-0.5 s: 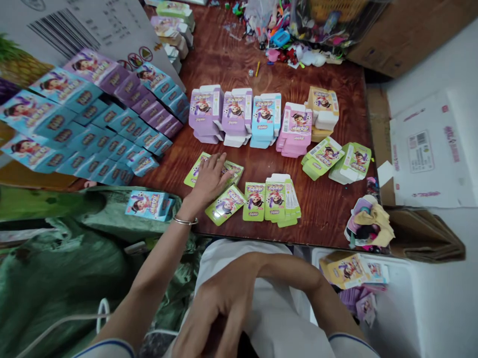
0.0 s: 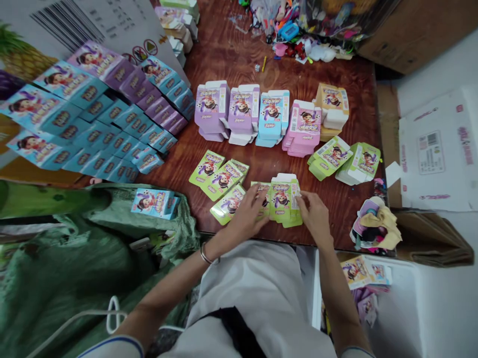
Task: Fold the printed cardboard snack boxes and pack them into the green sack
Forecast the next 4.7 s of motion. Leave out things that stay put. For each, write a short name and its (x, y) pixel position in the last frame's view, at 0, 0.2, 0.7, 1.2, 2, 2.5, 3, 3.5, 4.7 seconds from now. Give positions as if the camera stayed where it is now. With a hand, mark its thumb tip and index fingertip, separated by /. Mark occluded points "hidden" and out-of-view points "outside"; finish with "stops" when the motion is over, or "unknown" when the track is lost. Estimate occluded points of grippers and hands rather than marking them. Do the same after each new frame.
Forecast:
green printed snack box: (282, 198) (282, 198) (281, 198) (287, 216) (295, 205) (287, 211) (281, 205) (266, 196) (241, 195)
green printed snack box: hidden hidden hidden (283, 193) (283, 193) (283, 193) (283, 193) (283, 193) (283, 226)
left hand: (270, 214)/(268, 188) (276, 221)/(275, 196) (270, 220)/(271, 195) (294, 203)/(311, 205) (298, 203)/(285, 175) (302, 228)/(288, 189) (286, 214)/(282, 187) (272, 206)/(266, 179) (299, 209)/(307, 217)
right hand: (298, 197)/(298, 193) (286, 196)/(295, 187) (289, 190)/(296, 183) (299, 205)/(303, 194) (301, 208)/(321, 187) (304, 198)/(302, 199) (295, 195)/(296, 187) (291, 207)/(285, 195) (296, 205)/(297, 192)

